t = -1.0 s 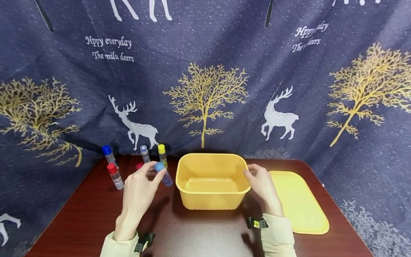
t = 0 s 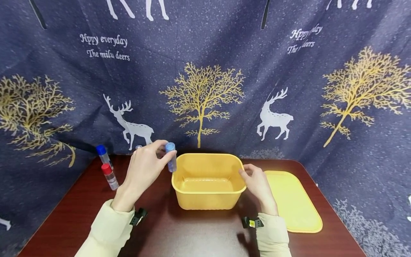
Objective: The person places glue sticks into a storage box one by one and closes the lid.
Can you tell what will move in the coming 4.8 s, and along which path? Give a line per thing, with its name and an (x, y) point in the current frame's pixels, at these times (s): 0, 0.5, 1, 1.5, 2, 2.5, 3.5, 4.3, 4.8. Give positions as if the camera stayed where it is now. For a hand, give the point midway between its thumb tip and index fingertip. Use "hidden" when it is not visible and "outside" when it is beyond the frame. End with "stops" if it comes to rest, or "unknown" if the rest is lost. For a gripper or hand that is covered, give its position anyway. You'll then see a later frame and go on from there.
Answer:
glue stick with light blue cap: (171, 158) (193, 157) (209, 168) (219, 176) (226, 175) (230, 177) stops
left hand: (171, 148) (195, 149) (214, 160) (222, 171) (227, 170) (233, 172) (237, 167) (220, 161) (193, 166)

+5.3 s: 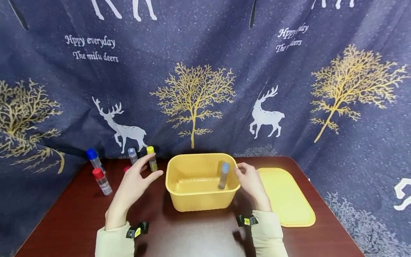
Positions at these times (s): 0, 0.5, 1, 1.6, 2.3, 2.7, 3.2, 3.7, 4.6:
glue stick with crimson cap: (127, 170) (127, 170) (127, 170) (131, 183) (132, 182) (132, 182) (136, 179) (142, 175) (156, 166)
left hand: (156, 164) (139, 162) (131, 162) (128, 167) (127, 171) (127, 172) (132, 169) (138, 165) (153, 158)

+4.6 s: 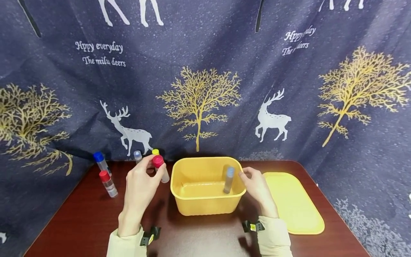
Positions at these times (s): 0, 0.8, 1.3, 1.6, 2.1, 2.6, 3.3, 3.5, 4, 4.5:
glue stick with crimson cap: (162, 170) (185, 158) (198, 165) (203, 168) (212, 176) (217, 178) (221, 181) stops
left hand: (158, 161) (188, 148) (202, 159) (206, 164) (212, 170) (216, 172) (219, 175) stops

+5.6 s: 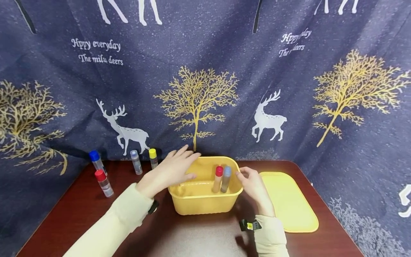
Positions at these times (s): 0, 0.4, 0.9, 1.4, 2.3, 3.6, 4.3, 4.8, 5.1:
labeled glue stick with bright red cap: (104, 183) (104, 183) (104, 183) (105, 184) (106, 184) (110, 183) (112, 179) (117, 176) (122, 177)
left hand: (198, 165) (168, 170) (149, 165) (123, 164) (103, 170) (105, 174) (108, 170) (113, 168) (119, 168)

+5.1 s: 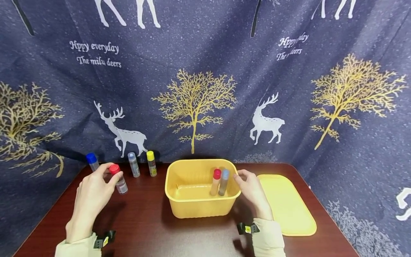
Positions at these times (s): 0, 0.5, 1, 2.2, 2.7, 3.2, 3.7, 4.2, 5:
labeled glue stick with bright red cap: (119, 179) (129, 180) (145, 175) (189, 173) (194, 179) (203, 180) (205, 182) stops
left hand: (116, 170) (127, 170) (144, 165) (192, 167) (195, 175) (203, 175) (207, 176) (209, 176) (210, 176)

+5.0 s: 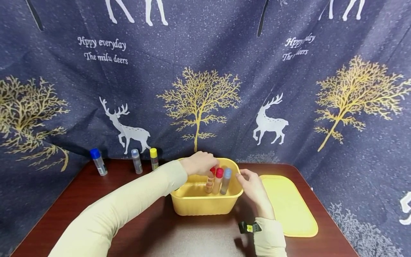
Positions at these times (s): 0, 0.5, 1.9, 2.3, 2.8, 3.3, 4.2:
glue stick with yellow cap: (154, 159) (154, 159) (154, 159) (156, 161) (157, 160) (158, 163) (162, 154)
left hand: (213, 175) (217, 167) (157, 144) (157, 148) (155, 152) (155, 154) (158, 144)

